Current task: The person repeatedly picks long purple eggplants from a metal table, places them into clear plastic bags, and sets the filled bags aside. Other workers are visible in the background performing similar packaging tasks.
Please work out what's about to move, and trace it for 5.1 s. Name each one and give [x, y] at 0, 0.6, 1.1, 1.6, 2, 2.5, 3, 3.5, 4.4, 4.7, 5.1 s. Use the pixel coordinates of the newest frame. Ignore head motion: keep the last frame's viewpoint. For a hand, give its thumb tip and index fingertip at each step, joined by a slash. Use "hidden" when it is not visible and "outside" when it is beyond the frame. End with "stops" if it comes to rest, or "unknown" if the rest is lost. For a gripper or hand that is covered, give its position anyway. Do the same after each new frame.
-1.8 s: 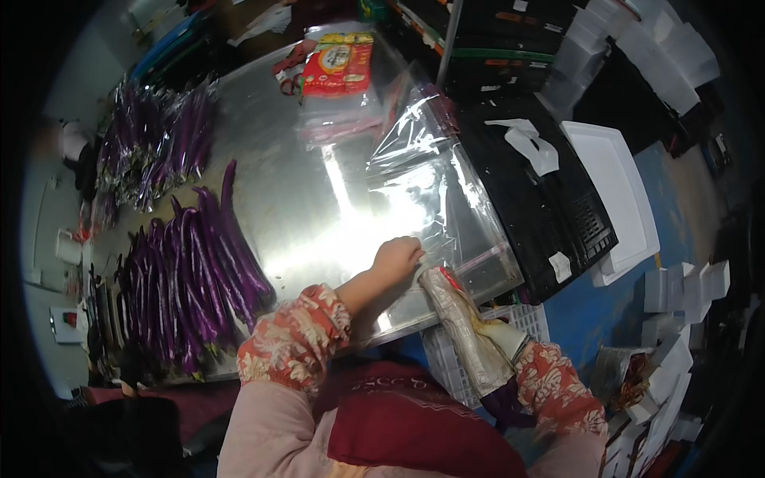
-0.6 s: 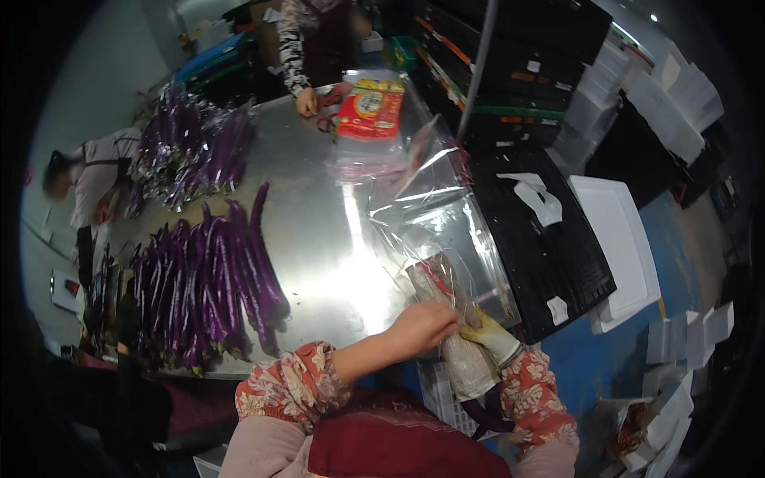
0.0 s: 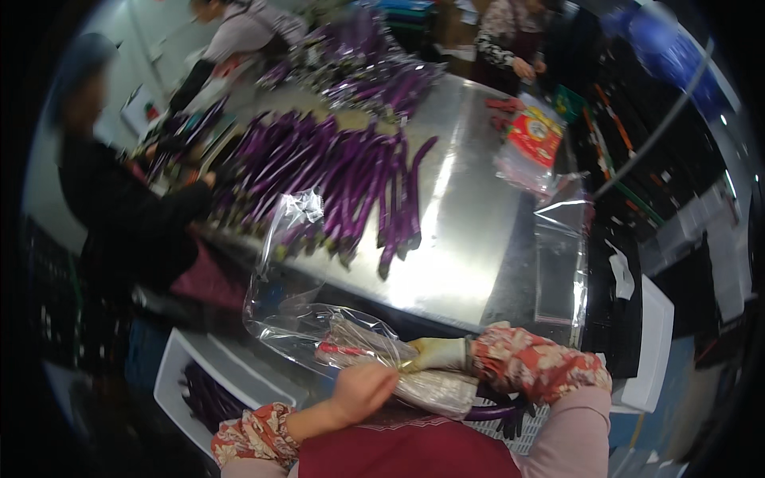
red and silver wrapping sheet: [400, 373] [404, 392] [385, 399] [373, 404] [389, 398] [484, 259] [493, 250] [503, 262] stops
bunch of long purple eggplants: [452, 394] [420, 408] [383, 411] [355, 406] [357, 402] [359, 397] [372, 382] [399, 253] [457, 248] stops
clear plastic bag: [305, 305] [368, 382] [364, 389] [349, 387] [361, 389] [373, 393] [385, 395] [387, 197] [452, 268] [448, 275] [450, 279]
left hand: [399, 381]/[395, 374] [382, 397]/[383, 393] [358, 399]/[359, 397] [339, 399]/[341, 400] [343, 397]/[346, 398] [342, 389]/[342, 392] [347, 371]/[349, 376] [314, 159]/[409, 88] [405, 350]/[424, 342] [383, 369]/[403, 365] [398, 387]/[407, 369]
right hand: [398, 370]/[394, 365] [395, 372]/[389, 387] [376, 378]/[379, 393] [356, 386]/[359, 399] [375, 387]/[380, 376] [545, 294]/[545, 278] [482, 341]/[487, 294] [508, 165]/[489, 164] [464, 360]/[462, 353] [450, 373]/[450, 364] [455, 374]/[452, 382]

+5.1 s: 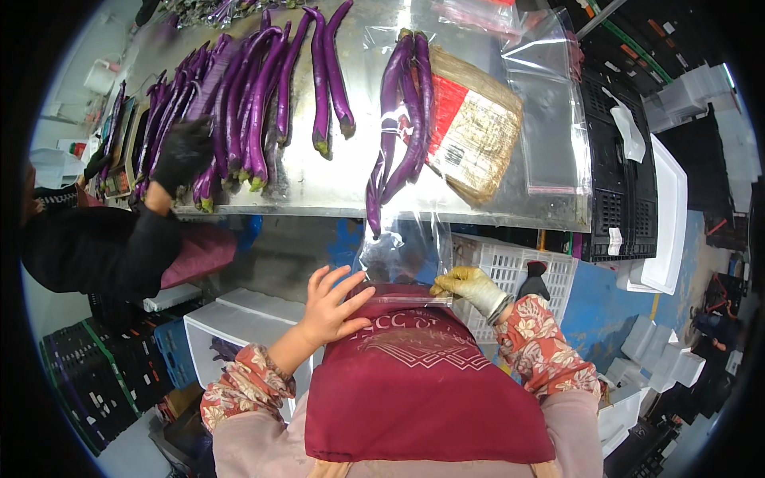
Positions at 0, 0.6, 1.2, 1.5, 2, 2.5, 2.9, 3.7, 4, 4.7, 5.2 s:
red and silver wrapping sheet: [471, 125] [471, 125] [471, 125] [471, 125] [471, 125] [471, 125] [471, 125] [471, 125] [471, 125] [447, 110] [463, 130]
bunch of long purple eggplants: [400, 125] [401, 123] [400, 119] [400, 119] [401, 116] [403, 123] [403, 122] [404, 113] [412, 106] [460, 81] outside
clear plastic bag: [402, 161] [403, 157] [401, 157] [401, 152] [402, 142] [403, 133] [402, 130] [405, 121] [412, 115] [460, 81] outside
left hand: [371, 314]/[373, 292] [440, 301]/[440, 296] [260, 303]/[255, 301] [306, 289]/[298, 258] [369, 254]/[386, 234] [362, 189]/[366, 209] [351, 180]/[341, 175] [394, 196]/[372, 164] [407, 168]/[401, 159] [358, 42]/[363, 12] outside
right hand: [439, 279]/[438, 287] [442, 276]/[440, 291] [446, 279]/[445, 293] [464, 276]/[473, 239] [444, 246]/[432, 236] [441, 195]/[433, 207] [439, 199]/[429, 209] [403, 185]/[421, 162] [415, 140]/[409, 137] [508, 49]/[463, 56] [460, 146]/[453, 145]

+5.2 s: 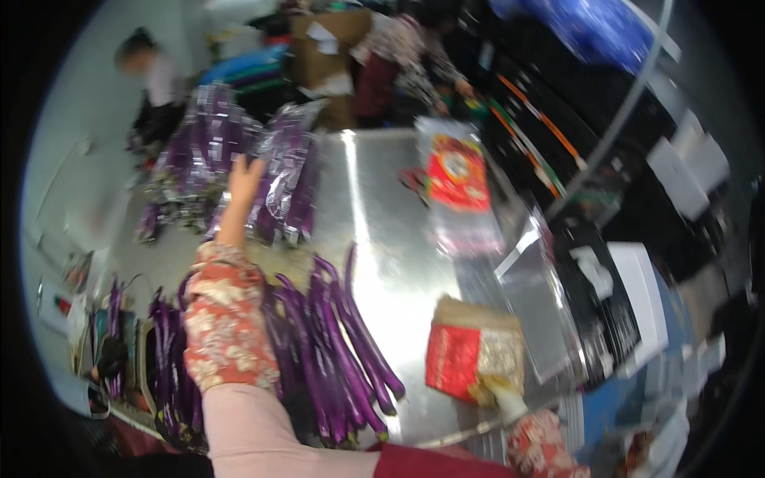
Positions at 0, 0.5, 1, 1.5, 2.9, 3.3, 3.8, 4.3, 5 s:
red and silver wrapping sheet: [476, 353] [461, 359] stops
bunch of long purple eggplants: hidden hidden [352, 341] [352, 341] [354, 347] [359, 357] [324, 372] [251, 374] [240, 382]
left hand: [257, 167]/[237, 160] [378, 322]/[377, 305] [430, 416]/[428, 404] [440, 443]/[435, 433] [368, 375]/[334, 357] [370, 371]/[353, 368] [335, 390]/[319, 374] [241, 391]/[212, 377] [272, 438]/[260, 427]
right hand: [486, 378]/[477, 374] [452, 404]/[452, 381] [471, 391]/[468, 373] [455, 403]/[449, 389] [374, 364]/[370, 352] [376, 362]/[371, 362] [342, 396]/[334, 388] [275, 408]/[277, 388] [383, 417]/[376, 416]

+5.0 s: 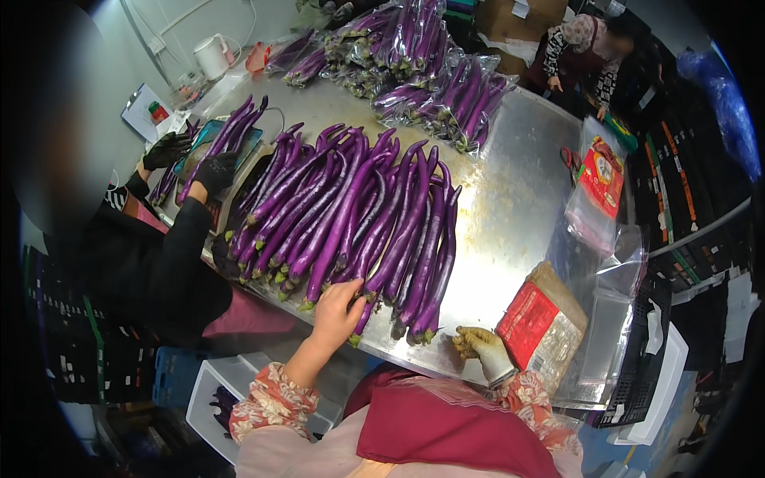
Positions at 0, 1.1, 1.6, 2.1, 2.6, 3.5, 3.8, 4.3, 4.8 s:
bunch of long purple eggplants: hidden hidden [376, 268] [570, 336] [580, 352] [600, 370] [603, 381] [607, 378] [603, 366]
left hand: [361, 300]/[358, 283] [397, 311]/[385, 309] [294, 321]/[283, 243] [517, 336]/[549, 300] [589, 348]/[578, 344] [479, 375]/[486, 361] [489, 307]/[489, 304] [419, 385]/[419, 379] [495, 343]/[507, 335]
right hand: [467, 335]/[458, 332] [437, 348]/[431, 339] [320, 310]/[308, 284] [528, 335]/[529, 303] [590, 351]/[585, 336] [629, 371]/[618, 344] [627, 384]/[616, 360] [632, 381]/[621, 357] [631, 369]/[623, 348]

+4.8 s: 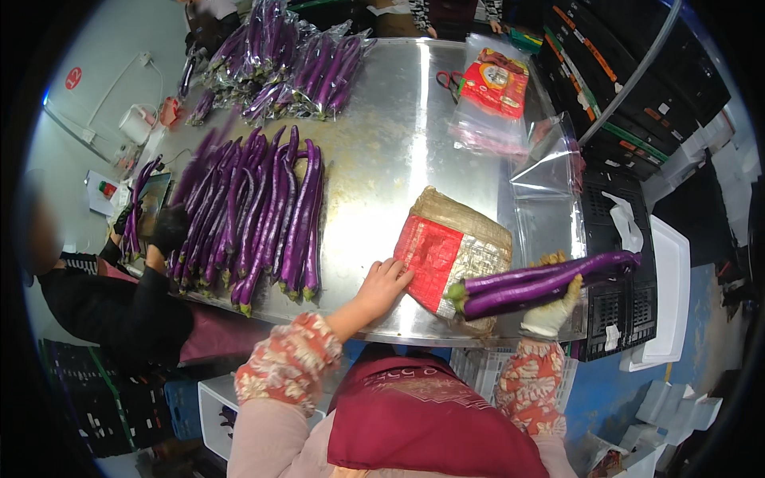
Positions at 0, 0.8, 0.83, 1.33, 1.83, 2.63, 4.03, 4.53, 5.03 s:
red and silver wrapping sheet: [452, 256] [414, 262] [418, 268] [418, 255] [403, 270] [394, 246] [407, 275] [415, 297] [435, 351]
bunch of long purple eggplants: [538, 284] [482, 271] [483, 269] [441, 250] [427, 237] [437, 225] [448, 248] [463, 319] [475, 400]
left hand: [396, 288]/[406, 277] [391, 308]/[399, 281] [389, 308]/[402, 283] [359, 242]/[366, 227] [387, 276]/[389, 238] [379, 263]/[381, 244] [385, 287]/[376, 289] [381, 300]/[372, 282] [420, 291]/[417, 299]
right hand: [580, 280]/[561, 256] [514, 256]/[494, 241] [515, 254]/[494, 240] [462, 231]/[448, 227] [443, 230]/[436, 229] [403, 252]/[398, 244] [423, 275]/[429, 259] [420, 299]/[428, 291] [439, 350]/[435, 353]

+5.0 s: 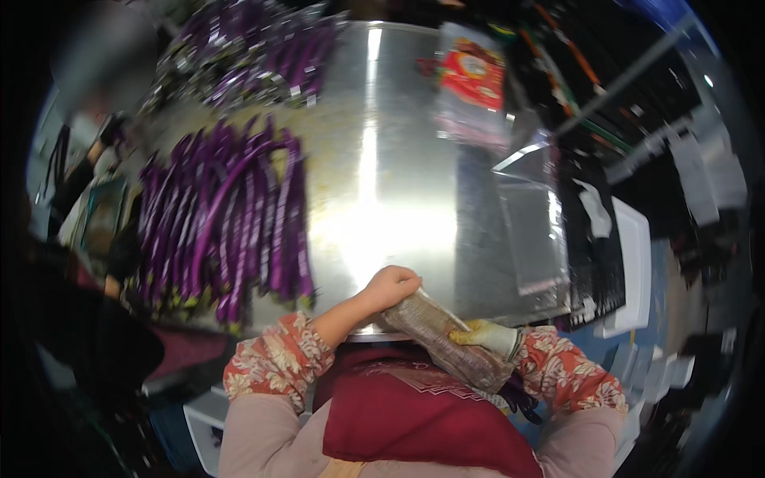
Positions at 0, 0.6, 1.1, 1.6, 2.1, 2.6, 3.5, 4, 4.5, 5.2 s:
red and silver wrapping sheet: [445, 338] [546, 366] [543, 322] [542, 314] [526, 326] [497, 327] [414, 379] [413, 382] stops
bunch of long purple eggplants: [493, 376] [520, 374] [536, 371] [542, 371] [530, 377] [511, 387] [460, 401] [456, 403] [459, 400] [420, 387]
clear plastic bag: [532, 233] [535, 236] [527, 223] [545, 225] [558, 246] [520, 279] [361, 370] [375, 368] [394, 386] [393, 390]
left hand: [423, 283]/[418, 290] [524, 270]/[519, 262] [516, 261]/[511, 260] [535, 254]/[530, 252] [530, 283]/[529, 278] [497, 319]/[498, 313] [394, 383]/[391, 382] [401, 385]/[399, 384] [404, 387]/[403, 389] [388, 378]/[390, 381]
right hand: [452, 336]/[442, 340] [551, 375]/[540, 366] [551, 327]/[535, 325] [548, 316]/[538, 315] [533, 319]/[525, 312] [505, 327]/[499, 307] [413, 368]/[412, 379] [427, 370]/[416, 380] [433, 374]/[421, 382] [410, 386]/[396, 382]

